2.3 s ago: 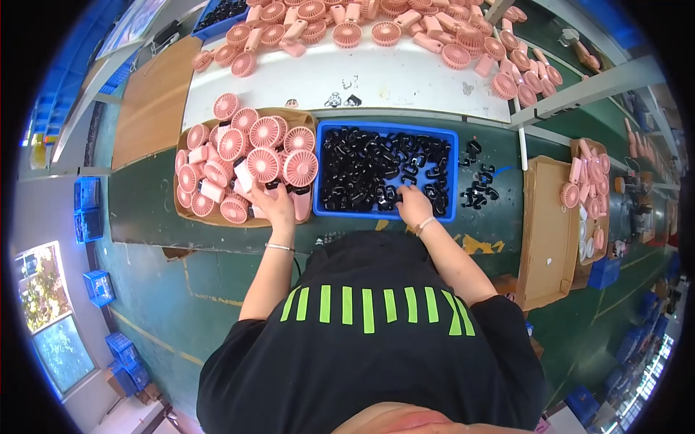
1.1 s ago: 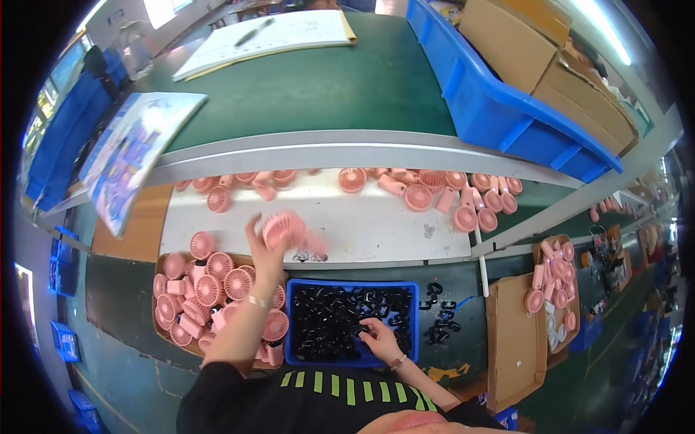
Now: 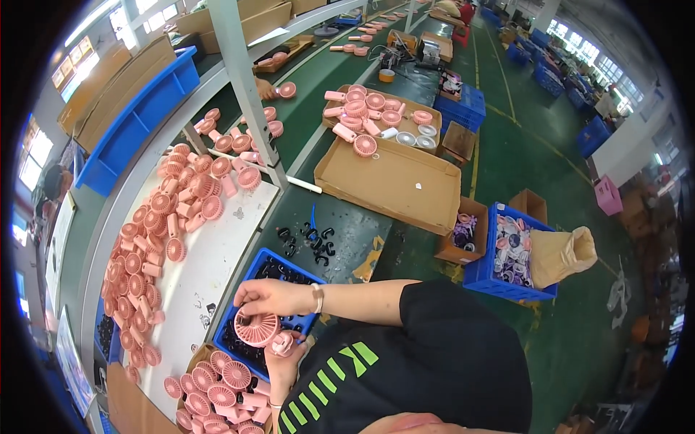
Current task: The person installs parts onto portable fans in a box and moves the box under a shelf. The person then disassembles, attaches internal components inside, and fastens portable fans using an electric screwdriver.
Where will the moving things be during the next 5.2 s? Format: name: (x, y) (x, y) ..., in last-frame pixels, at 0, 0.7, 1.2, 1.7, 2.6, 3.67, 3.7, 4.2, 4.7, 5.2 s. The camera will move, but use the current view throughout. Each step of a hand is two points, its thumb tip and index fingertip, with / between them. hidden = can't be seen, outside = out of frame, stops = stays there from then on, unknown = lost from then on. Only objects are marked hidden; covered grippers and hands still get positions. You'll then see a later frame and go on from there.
pink portable fan: (264, 332) (247, 335) (262, 328) (250, 317) (229, 336) (220, 431) stops
black plastic clip: (245, 319) (265, 340) (267, 336) (258, 324) (236, 347) outside stops
left hand: (308, 344)/(300, 335) (268, 339)/(278, 349) (247, 329)/(273, 319) (244, 333)/(275, 330) (237, 339)/(243, 334) (236, 425)/outside (244, 429)/outside (281, 409)/(283, 407) (278, 416)/(277, 413) (259, 423)/(257, 419)
right hand: (244, 310)/(239, 308) (267, 335)/(270, 333) (257, 320)/(253, 335) (251, 312)/(233, 276) (261, 305)/(256, 296) (214, 328)/(211, 322) (212, 328)/(207, 322) (201, 356)/(204, 348) (203, 354)/(205, 349) (195, 358)/(197, 352)

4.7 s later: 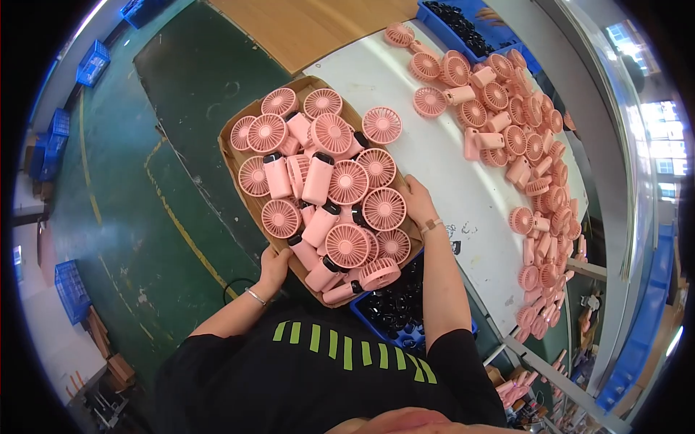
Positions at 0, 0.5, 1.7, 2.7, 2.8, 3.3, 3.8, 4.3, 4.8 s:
shallow cardboard box for pink fans: (320, 190) (328, 196) (494, 209) (466, 169) (462, 168) (457, 163) (454, 166) (473, 164) hidden
left hand: (288, 249)/(292, 244) (290, 243)/(294, 237) (497, 118)/(506, 118) (467, 90)/(465, 84) (459, 83)/(457, 79) (455, 82)/(455, 82) (451, 80)/(455, 80) (461, 67)/(471, 72) (399, 147)/(398, 154)
right hand: (400, 185)/(403, 187) (407, 194)/(414, 202) (555, 252)/(561, 248) (539, 207)/(540, 203) (534, 204)/(534, 199) (537, 205)/(538, 201) (534, 209)/(534, 204) (549, 203)/(549, 204) (492, 292)/(488, 289)

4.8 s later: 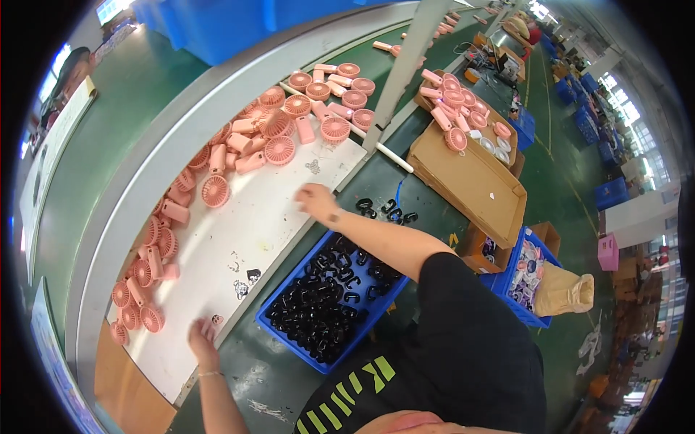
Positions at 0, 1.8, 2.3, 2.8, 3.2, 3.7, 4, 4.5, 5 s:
shallow cardboard box for pink fans: hidden hidden hidden hidden hidden hidden hidden (119, 303) (178, 363)
right hand: (298, 195)/(297, 199) (407, 245)/(414, 249) (408, 248)/(414, 250) (409, 247)/(416, 250) (407, 248)/(414, 250) (405, 243)/(411, 245) (404, 245)/(403, 253) (430, 295)/(429, 297) (471, 367)/(470, 368)

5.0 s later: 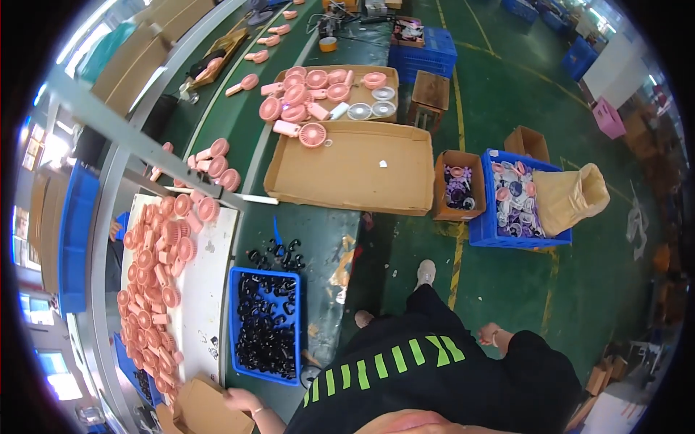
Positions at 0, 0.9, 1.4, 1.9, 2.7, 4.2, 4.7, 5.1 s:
pink portable fan: (304, 132) (304, 132) (288, 116) (288, 114) (385, 10) (372, 42) (373, 44) (371, 50)
wooden stool: (429, 98) (429, 98) (429, 98) (429, 98) (434, 83) hidden hidden hidden
left hand: (237, 383)/(238, 385) (367, 187)/(338, 176) (299, 144)/(288, 156) (280, 140)/(270, 151) (404, 43)/(401, 51) (386, 65)/(381, 70) (370, 67)/(363, 72) (370, 69)/(363, 75)
right hand: (481, 336)/(480, 337) (507, 274)/(507, 279) (495, 200)/(496, 201) (482, 178)/(484, 180) (434, 97)/(433, 98) (399, 45)/(399, 43) (414, 53)/(413, 53) (409, 92)/(407, 92)

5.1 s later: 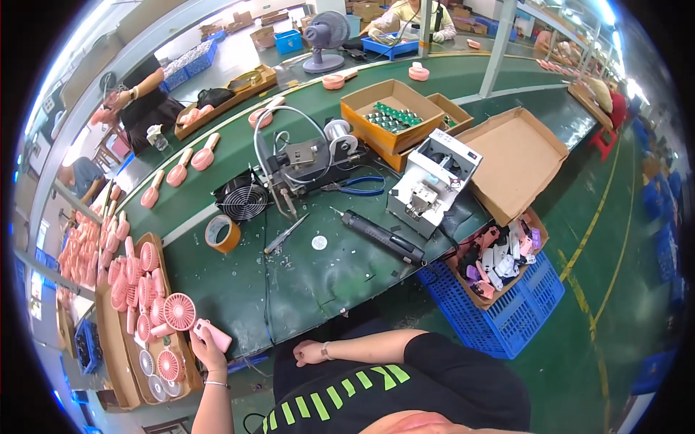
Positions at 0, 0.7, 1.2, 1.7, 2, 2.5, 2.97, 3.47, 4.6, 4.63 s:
pink portable fan: (191, 320) (190, 317) (191, 320) (190, 320) (182, 324) (201, 313) (223, 278) (226, 273) (245, 288) (247, 288)
black electric screwdriver: (381, 235) (381, 235) (381, 235) (381, 235) (381, 235) (376, 239) (373, 225) (197, 273) (226, 256) (221, 260)
left hand: (202, 327)/(198, 320) (202, 325)/(200, 318) (203, 328)/(200, 319) (203, 328)/(196, 317) (197, 329)/(185, 319) (212, 327)/(212, 311) (232, 299)/(234, 280) (237, 289)/(237, 276) (261, 297)/(266, 291) (263, 296)/(269, 291)
right hand: (295, 367)/(301, 362) (311, 341)/(315, 346) (297, 347)/(295, 346) (381, 298)/(360, 302) (440, 243)/(406, 249) (437, 243)/(416, 241) (479, 210)/(445, 199) (295, 272)/(277, 261) (326, 234)/(274, 217) (329, 244)/(275, 215)

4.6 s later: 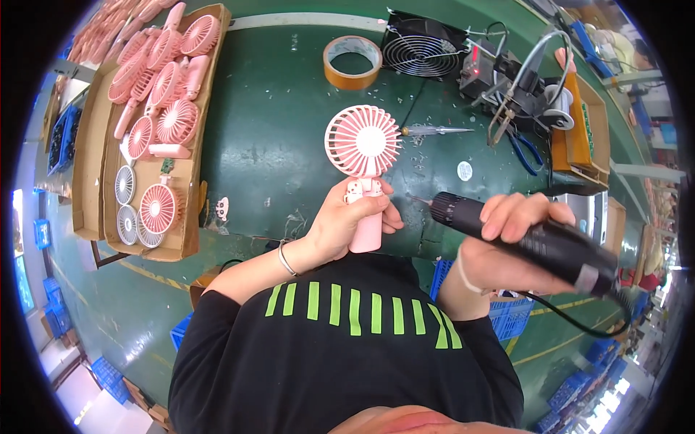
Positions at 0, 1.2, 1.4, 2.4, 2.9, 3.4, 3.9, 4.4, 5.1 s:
pink portable fan: (364, 169) (374, 172) (376, 178) (369, 214) (368, 225) (377, 227) (331, 190) (296, 119) outside
black electric screwdriver: (521, 241) (481, 261) (471, 262) (452, 337) (445, 367) (432, 381) (491, 331) (460, 204) (455, 233)
left hand: (387, 200)/(393, 193) (396, 203)/(398, 194) (399, 208)/(400, 199) (386, 222)/(394, 212) (389, 224)/(397, 217) (395, 224)/(401, 219) (370, 203)/(359, 169) (312, 140)/(306, 116) (296, 33)/(285, 2)
right hand: (577, 300)/(561, 203) (542, 311)/(542, 232) (541, 325)/(530, 234) (539, 354)/(517, 274) (534, 366)/(505, 291) (508, 371)/(488, 314) (543, 354)/(541, 282) (507, 222)/(423, 169) (413, 223)/(427, 194)

